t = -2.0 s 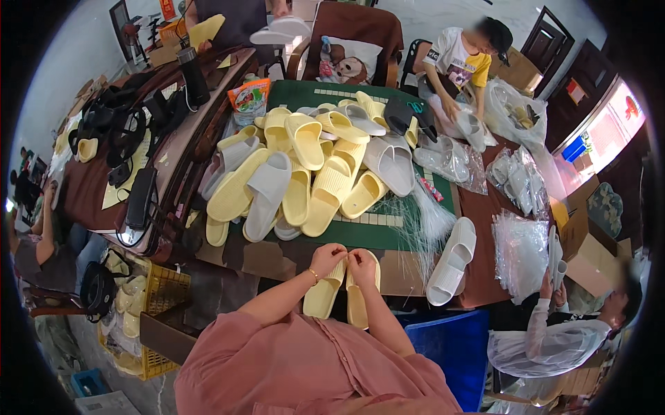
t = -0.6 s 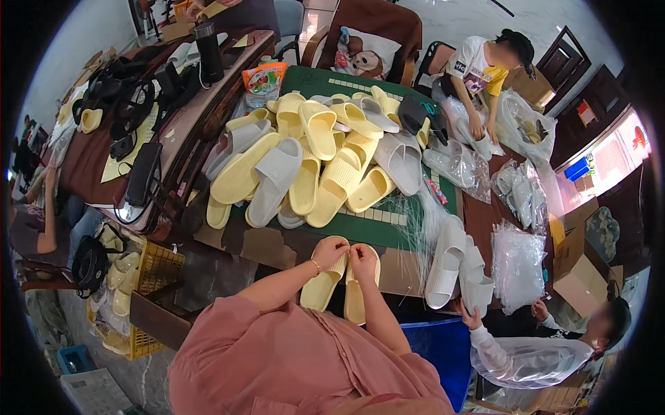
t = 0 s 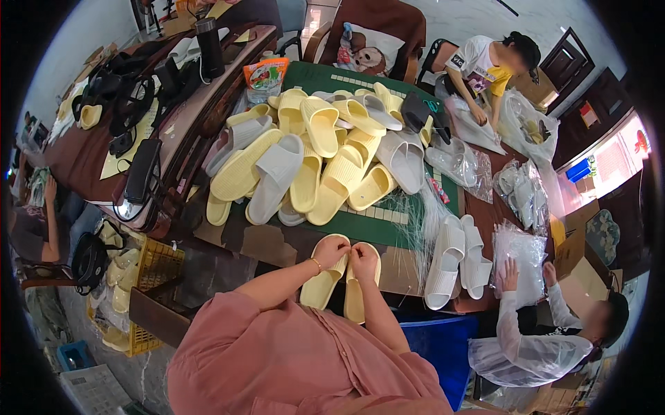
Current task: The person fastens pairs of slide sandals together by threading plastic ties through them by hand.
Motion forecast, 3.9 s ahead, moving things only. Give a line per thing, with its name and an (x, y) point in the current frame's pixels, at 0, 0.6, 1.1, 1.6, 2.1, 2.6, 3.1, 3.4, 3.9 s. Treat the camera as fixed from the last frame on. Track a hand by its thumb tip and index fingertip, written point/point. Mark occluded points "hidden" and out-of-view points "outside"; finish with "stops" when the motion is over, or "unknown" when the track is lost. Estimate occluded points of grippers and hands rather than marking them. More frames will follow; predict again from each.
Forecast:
yellow slide sandal: (322, 276) (322, 274) (318, 163) (316, 109) (302, 111) stops
yellow slide sandal: (359, 286) (361, 281) (361, 154) (329, 127) (323, 126) stops
light gray slide sandal: (444, 274) (444, 274) (444, 274) (444, 274) (441, 273) (350, 252) (347, 254) (323, 242) (339, 265)
light gray slide sandal: (451, 242) (451, 242) (451, 242) (451, 242) (452, 244) (388, 259) (387, 265) (403, 273) (370, 280)
left hand: (349, 248)/(348, 246) (346, 242)/(343, 242) (356, 97)/(355, 100) (316, 138)/(316, 119) (320, 265)/(324, 256) (314, 242)/(325, 251) (318, 252)/(319, 255) (292, 229)/(292, 231) (338, 244)/(337, 224)
right hand: (353, 248)/(354, 247) (383, 251)/(383, 246) (389, 268)/(390, 265) (440, 272)/(444, 268) (445, 275)/(444, 269) (399, 265)/(402, 261) (382, 264)/(410, 256) (416, 272)/(435, 261) (379, 255)/(388, 243)

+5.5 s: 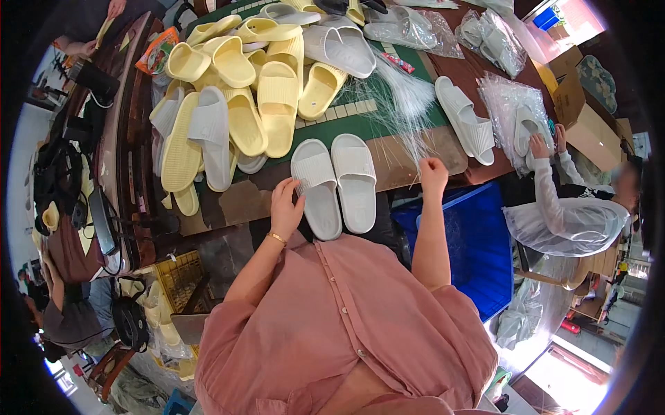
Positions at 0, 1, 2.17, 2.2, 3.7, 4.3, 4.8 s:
thin clear plastic tie: (422, 157) (432, 153) (291, 195) (291, 194) (334, 197) (334, 164) (323, 159)
right hand: (423, 160)/(424, 162) (455, 147)/(454, 146) (349, 212)/(348, 211) (349, 212)/(349, 210) (354, 204)/(352, 196) (371, 153)/(373, 152) (352, 134)/(356, 135)

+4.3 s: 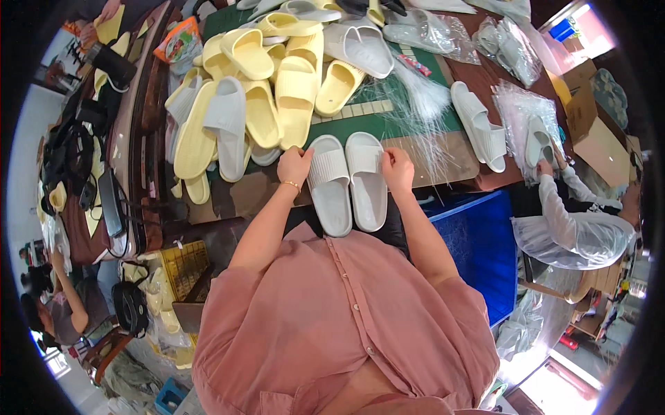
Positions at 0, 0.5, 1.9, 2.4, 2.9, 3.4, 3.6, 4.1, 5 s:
thin clear plastic tie: (348, 163) (337, 157) (337, 145) (337, 145) (337, 144) (337, 144) (336, 144) (337, 144) hidden
left hand: (311, 150)/(303, 154) (311, 147)/(306, 149) (330, 146)/(327, 144) (331, 147)/(328, 145) (331, 147)/(329, 143) (331, 148)/(330, 144) (331, 147)/(330, 143) (331, 147)/(331, 143) (338, 149)/(337, 147)
right hand: (385, 154)/(387, 153) (367, 134)/(371, 135) (343, 147)/(342, 145) stops

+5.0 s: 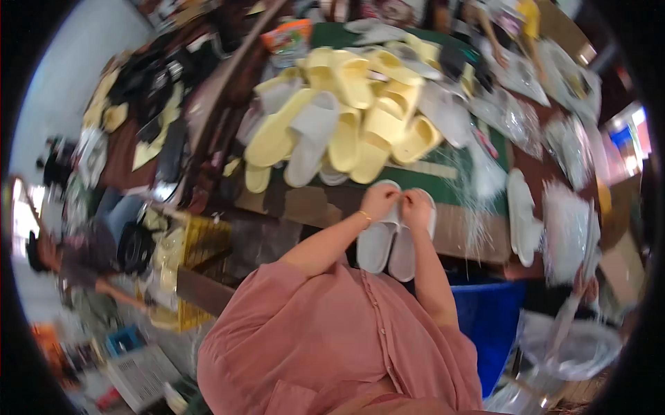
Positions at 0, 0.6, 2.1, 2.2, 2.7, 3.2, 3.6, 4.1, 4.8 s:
left hand: (398, 196)/(398, 193) (404, 194)/(403, 193) (407, 194)/(406, 192) (407, 193)/(405, 192) (407, 194)/(404, 193) (408, 195)/(405, 193) (407, 195)/(405, 194) (407, 194)/(405, 194) (392, 187)/(392, 178)

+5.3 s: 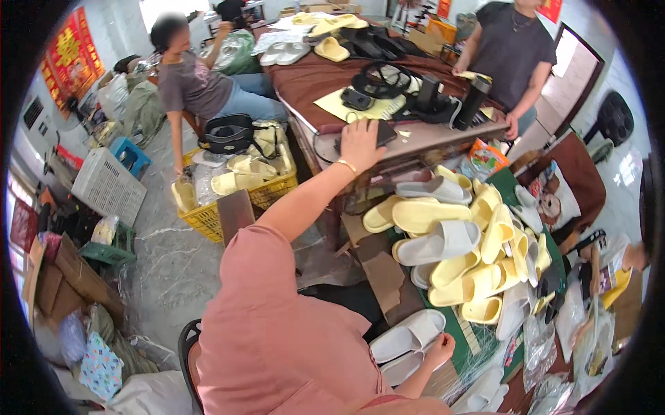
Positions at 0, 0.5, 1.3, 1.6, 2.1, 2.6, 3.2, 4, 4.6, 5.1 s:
light gray slide sandal: (407, 336) (407, 336) (407, 336) (407, 336) (407, 336) (407, 336) (407, 336) (403, 331) (442, 305) (476, 220)
light gray slide sandal: (407, 364) (407, 364) (407, 364) (407, 364) (407, 364) (407, 364) (407, 364) (407, 364) (455, 332) (496, 249)
left hand: (383, 147)/(376, 122) (380, 146)/(368, 123) (389, 184)/(387, 160) (402, 236)/(406, 206) (422, 209)/(391, 173) (426, 247)/(397, 172) (361, 269)/(438, 175) (392, 331)/(405, 308) (429, 300)/(440, 283) (423, 274)/(423, 270)
right hand: (441, 336)/(442, 336) (442, 335)/(443, 336) (442, 336)/(444, 336) (441, 337)/(442, 337) (441, 336)/(443, 336) (442, 336)/(443, 335) (440, 337)/(441, 337) (442, 362)/(451, 363) (461, 345)/(471, 342) (442, 322)/(446, 319)

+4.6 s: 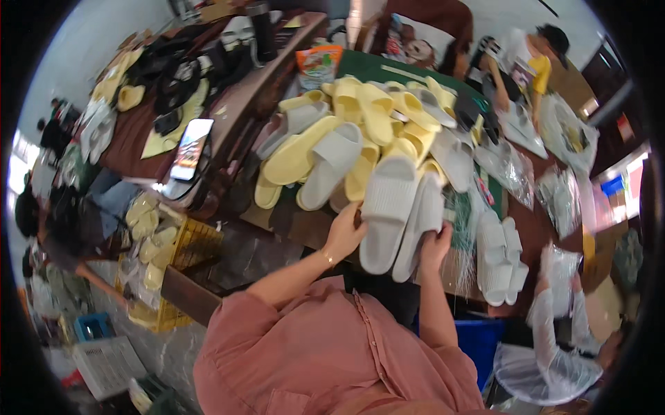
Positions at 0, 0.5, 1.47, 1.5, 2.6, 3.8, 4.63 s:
light gray slide sandal: (388, 211) (354, 119) stops
light gray slide sandal: (420, 222) (392, 129) stops
left hand: (367, 221)/(364, 199) (342, 205)/(341, 201) (349, 235)/(343, 236) stops
right hand: (435, 229)/(441, 219) (402, 221)/(403, 216) (394, 237)/(393, 234) stops

